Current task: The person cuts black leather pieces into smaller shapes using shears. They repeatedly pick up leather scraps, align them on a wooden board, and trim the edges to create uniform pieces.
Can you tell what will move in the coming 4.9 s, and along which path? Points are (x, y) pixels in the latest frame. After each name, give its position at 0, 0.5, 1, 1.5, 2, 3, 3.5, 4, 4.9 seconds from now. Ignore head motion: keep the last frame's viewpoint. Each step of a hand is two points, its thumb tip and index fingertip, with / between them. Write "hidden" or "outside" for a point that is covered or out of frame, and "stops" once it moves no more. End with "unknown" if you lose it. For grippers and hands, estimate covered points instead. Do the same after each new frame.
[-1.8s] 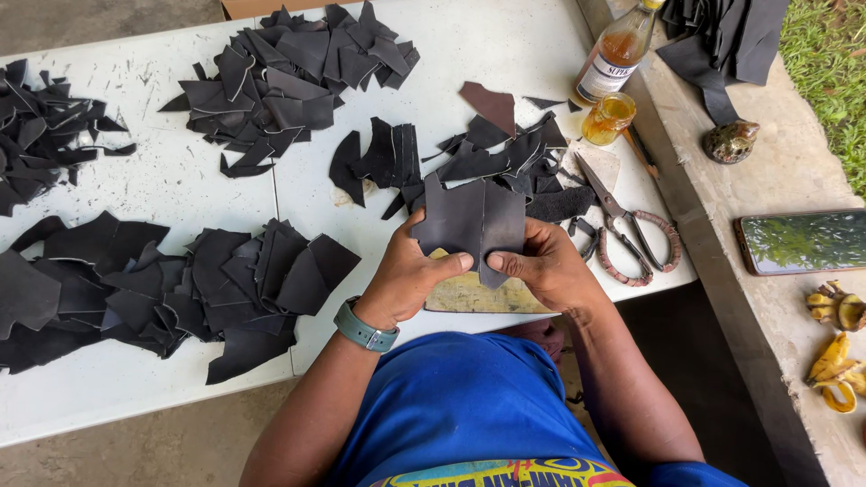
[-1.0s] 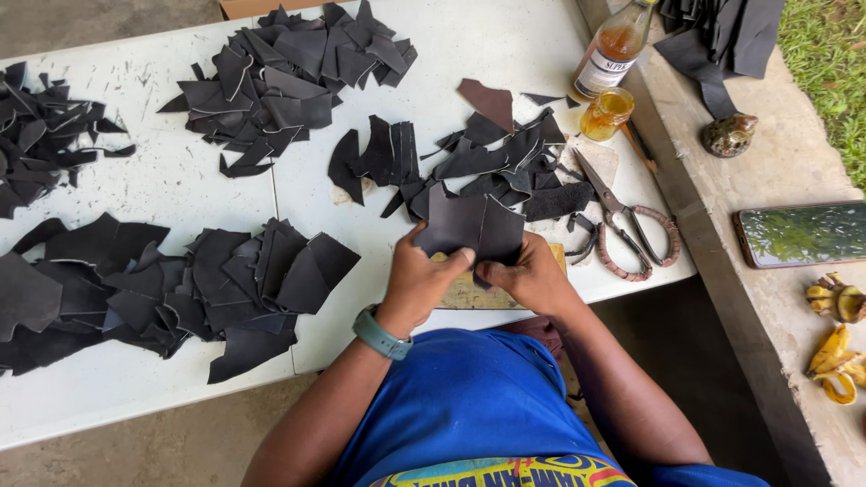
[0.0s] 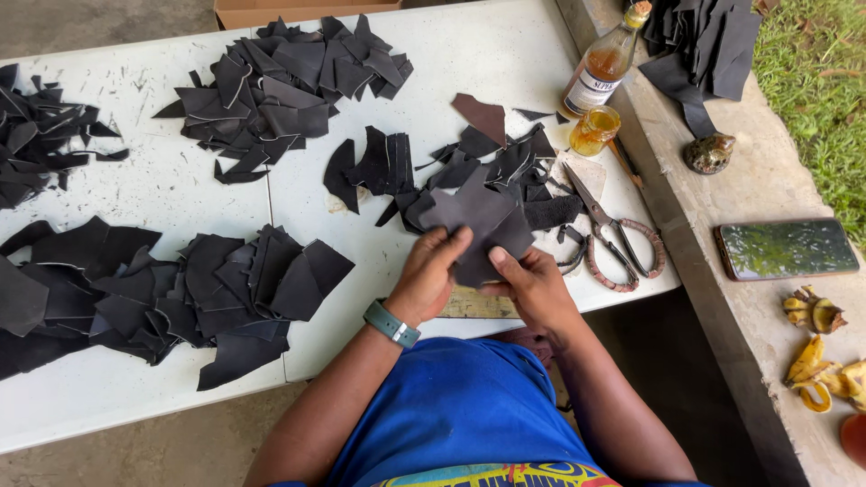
large metal shears with wrapped handles: (602, 225) (601, 222) (634, 238) (544, 251) (596, 208) (530, 229) (497, 266) (496, 264) (460, 242)
broad black leather piece with a seam: (476, 227) (448, 231) (468, 231) (497, 247) (494, 226) (412, 170) (406, 158) (403, 166) (412, 193)
left hand: (466, 232)/(472, 230) (433, 226)/(450, 217) (460, 224)/(459, 199) (492, 242)/(491, 222) (436, 242)/(446, 203) (424, 197)/(410, 158) (353, 157)/(357, 103) (313, 174)/(322, 103) (387, 178)/(396, 143)
right hand: (501, 252)/(488, 250) (623, 265)/(638, 231) (581, 270)/(599, 274) (521, 280)/(520, 287) (526, 251)/(515, 224) (507, 258)/(503, 276) (480, 290)/(484, 299) (481, 287)/(485, 298) (449, 259)/(461, 279)

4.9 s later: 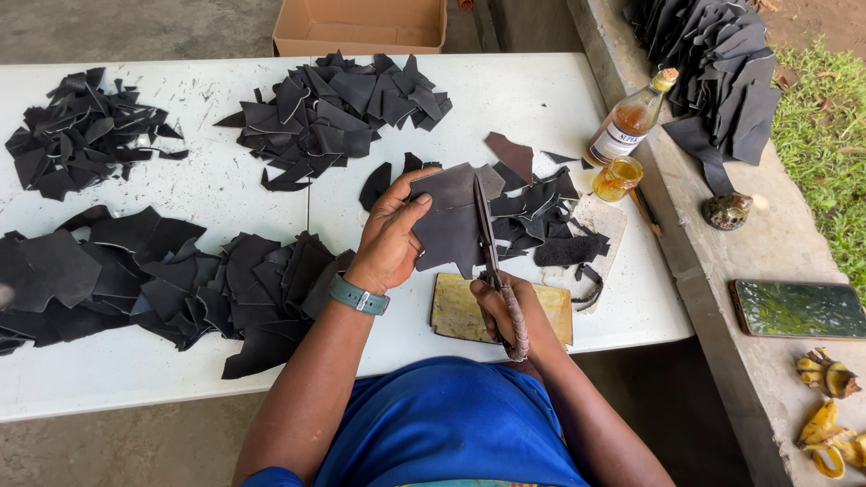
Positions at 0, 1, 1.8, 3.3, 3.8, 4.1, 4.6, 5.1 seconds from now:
large metal shears with wrapped handles: (492, 264) (498, 288) (530, 280) (592, 245) (589, 249) (647, 264) stops
broad black leather piece with a seam: (449, 216) (438, 174) (485, 218) (478, 277) (488, 312) (492, 308) (495, 290) (499, 285)
left hand: (428, 200)/(439, 170) (443, 193)/(431, 145) (488, 238)/(483, 192) (487, 265)/(491, 229) (510, 287)/(518, 257) (464, 334)/(460, 275) (465, 310)/(459, 281) (397, 247)/(410, 217)
right hand: (474, 282)/(482, 303) (483, 320)/(486, 318) (494, 305)/(499, 311) (574, 274)/(590, 275) (596, 274)/(613, 243) (537, 348)/(546, 290) (533, 324)/(539, 288) (641, 289)/(613, 259)

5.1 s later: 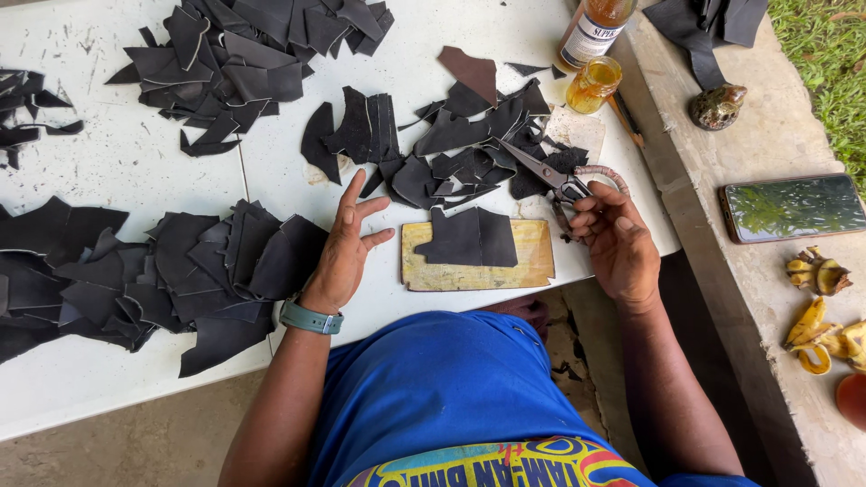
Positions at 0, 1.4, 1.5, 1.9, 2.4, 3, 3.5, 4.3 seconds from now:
broad black leather piece with a seam: (468, 238) (357, 299) (319, 285) stops
tapered four-sided black leather scrap: hidden hidden hidden hidden hidden hidden (343, 121) (449, 73)
left hand: (344, 214)/(359, 173) (363, 270)/(332, 226) (399, 246)/(373, 206) (413, 150)/(393, 130) (399, 166)/(382, 148) (383, 187)/(365, 152) (331, 111)/(338, 118) (371, 145)/(364, 154)
right hand: (626, 221)/(593, 190) (530, 208)/(527, 195) (507, 205)/(500, 186) (428, 192)/(418, 148) (405, 185)/(411, 151) (394, 200)/(396, 148) (382, 199)/(392, 159) (470, 97)/(486, 79)

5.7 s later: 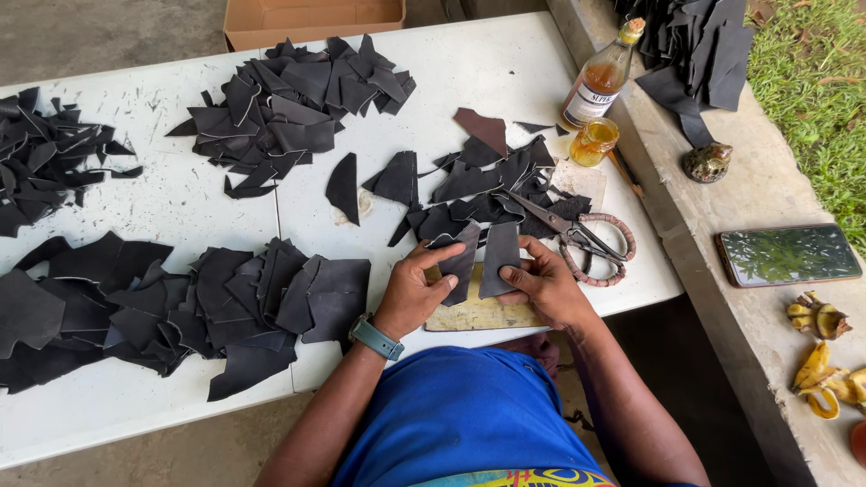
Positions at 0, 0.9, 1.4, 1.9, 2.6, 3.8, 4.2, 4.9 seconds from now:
tapered four-sided black leather scrap: (501, 258) (496, 265) (502, 291) (502, 291) (507, 285) (464, 277) (464, 277) (464, 268)
jagged black leather scrap: (457, 260) (462, 267) (469, 285) (469, 285) (474, 265) (497, 279) (497, 279) (499, 259)
left hand: (454, 281)/(464, 248) (460, 284)/(471, 251) (456, 331)/(454, 285) (454, 339)/(461, 323) (470, 307)/(503, 295) (441, 304)/(452, 281) (423, 270)/(422, 242) (457, 274)/(443, 241)
right hand: (504, 272)/(499, 246) (497, 274)/(492, 248) (524, 336)/(528, 292) (523, 335)/(523, 300) (544, 325)/(549, 274) (518, 328)/(516, 296) (565, 303)/(567, 248) (500, 269)/(506, 245)

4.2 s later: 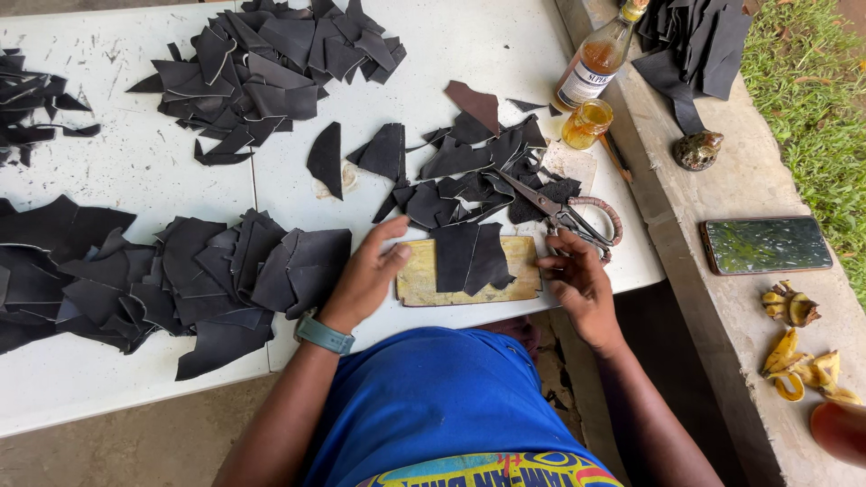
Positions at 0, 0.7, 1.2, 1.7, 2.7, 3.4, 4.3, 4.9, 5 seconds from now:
tapered four-sided black leather scrap: (453, 257) (454, 250) (460, 233) (454, 226) (454, 214) (450, 233) (452, 227) (461, 215) (458, 220)
jagged black leather scrap: (487, 260) (492, 241) (500, 242) (501, 229) (508, 206) (493, 224) (496, 219) (504, 203) (491, 210)
left hand: (410, 250)/(410, 220) (447, 256)/(432, 221) (476, 259)/(486, 227) (470, 262)/(470, 242) (472, 223)/(466, 196) (467, 234)/(464, 211) (470, 209)/(472, 192) stops
right hand: (554, 288)/(559, 232) (492, 252)/(498, 227) (501, 265)/(486, 248) (490, 264)/(486, 233) (500, 228)/(495, 221) (478, 246)/(481, 241) (491, 220)/(490, 214) (500, 202)/(506, 206) (486, 204)/(496, 205)

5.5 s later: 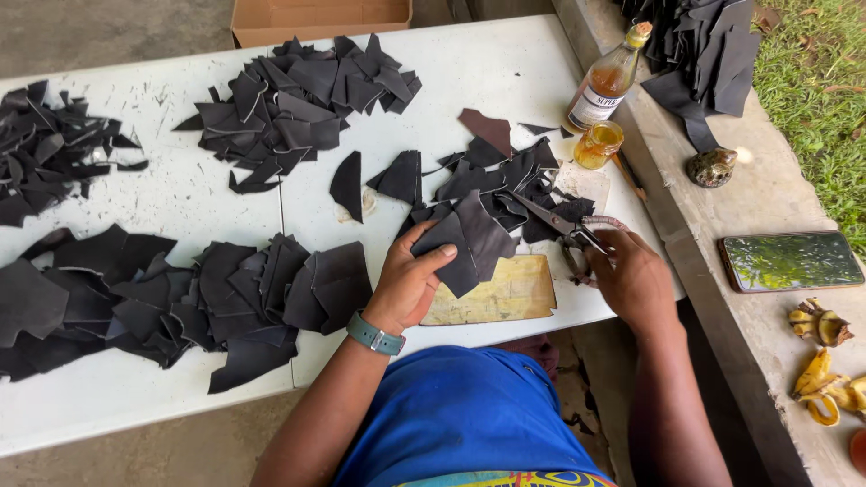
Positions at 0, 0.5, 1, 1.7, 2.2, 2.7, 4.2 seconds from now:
large metal shears with wrapped handles: (571, 233) (583, 239) (595, 202) (532, 245) (529, 234) (546, 229) (534, 245)
tapered four-sided black leather scrap: (448, 254) (450, 235) (483, 237) (482, 182) (485, 192) (498, 219) (483, 188)
jagged black leather scrap: (484, 233) (452, 197) (497, 199) (476, 127) (481, 138) (496, 169) (475, 138)
left hand: (453, 251)/(455, 224) (447, 232)/(433, 207) (482, 239)/(466, 175) (487, 188)/(482, 126) (489, 199)/(484, 139) (503, 228)/(504, 170) (497, 196)/(484, 143)
right hand: (591, 253)/(597, 236) (595, 277)/(617, 261) (519, 237)/(535, 233) (495, 264)/(497, 267) (494, 255)/(498, 266) (502, 245)/(501, 254) (504, 277)/(506, 277)

